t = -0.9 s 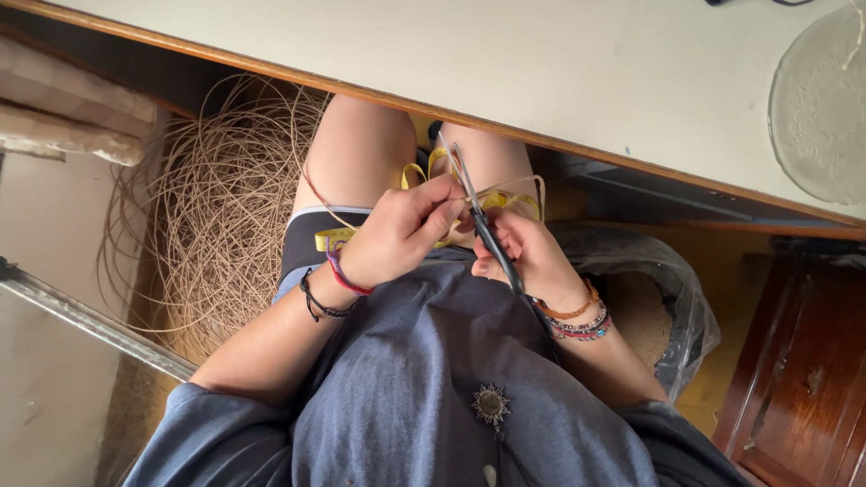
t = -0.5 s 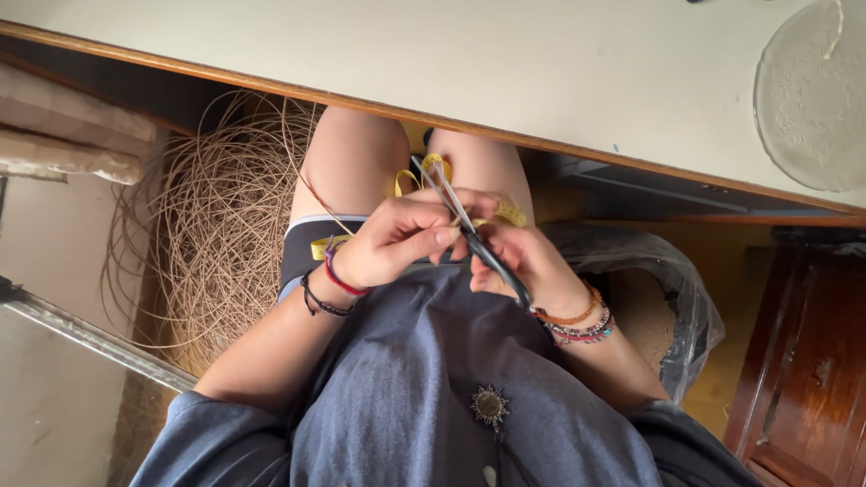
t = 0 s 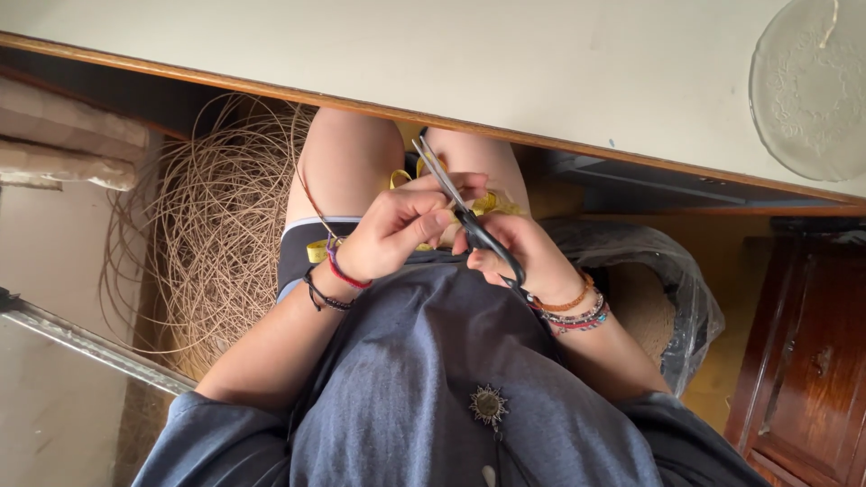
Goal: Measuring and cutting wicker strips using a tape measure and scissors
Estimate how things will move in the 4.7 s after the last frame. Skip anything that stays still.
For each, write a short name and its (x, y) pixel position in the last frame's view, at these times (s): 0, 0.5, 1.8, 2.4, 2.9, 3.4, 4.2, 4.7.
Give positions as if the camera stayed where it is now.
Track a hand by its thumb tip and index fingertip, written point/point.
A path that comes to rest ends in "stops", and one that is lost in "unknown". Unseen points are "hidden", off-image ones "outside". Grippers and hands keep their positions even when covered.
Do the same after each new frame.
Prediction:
black-handled scissors: (467, 219) (512, 111) (511, 91) stops
bunch of wicker strips: (452, 207) (455, 190) (474, 191) (468, 176) (514, 221) (481, 197) (500, 222) (490, 191)
left hand: (453, 214)/(433, 251) (457, 201)/(444, 230) (482, 187)/(481, 199) (364, 126)/(370, 146) (491, 231)/(506, 221) (375, 194)/(396, 145) (511, 264)/(518, 186) (344, 199)/(367, 191)
right hand: (462, 259)/(468, 254) (537, 145)/(536, 112) (488, 206)/(485, 242) (573, 205)/(567, 208) (533, 216)/(535, 223) (589, 215)/(583, 218) (536, 226)/(538, 224) (595, 211)/(591, 210)

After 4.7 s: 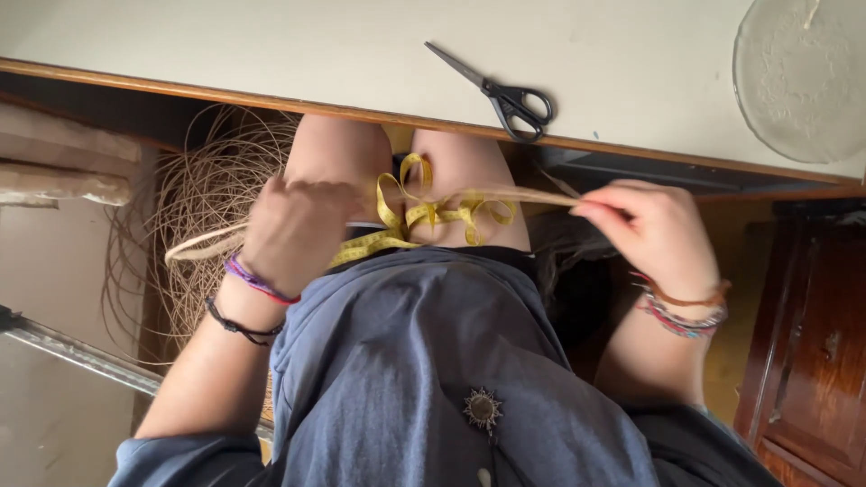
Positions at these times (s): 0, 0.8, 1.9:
bunch of wicker strips: (474, 193) (466, 220) (459, 199)
left hand: (331, 208)/(354, 199) (475, 268)/(454, 189) (365, 207)/(352, 216)
right hand: (579, 208)/(576, 207) (507, 228)/(511, 230) (557, 212)/(555, 216)

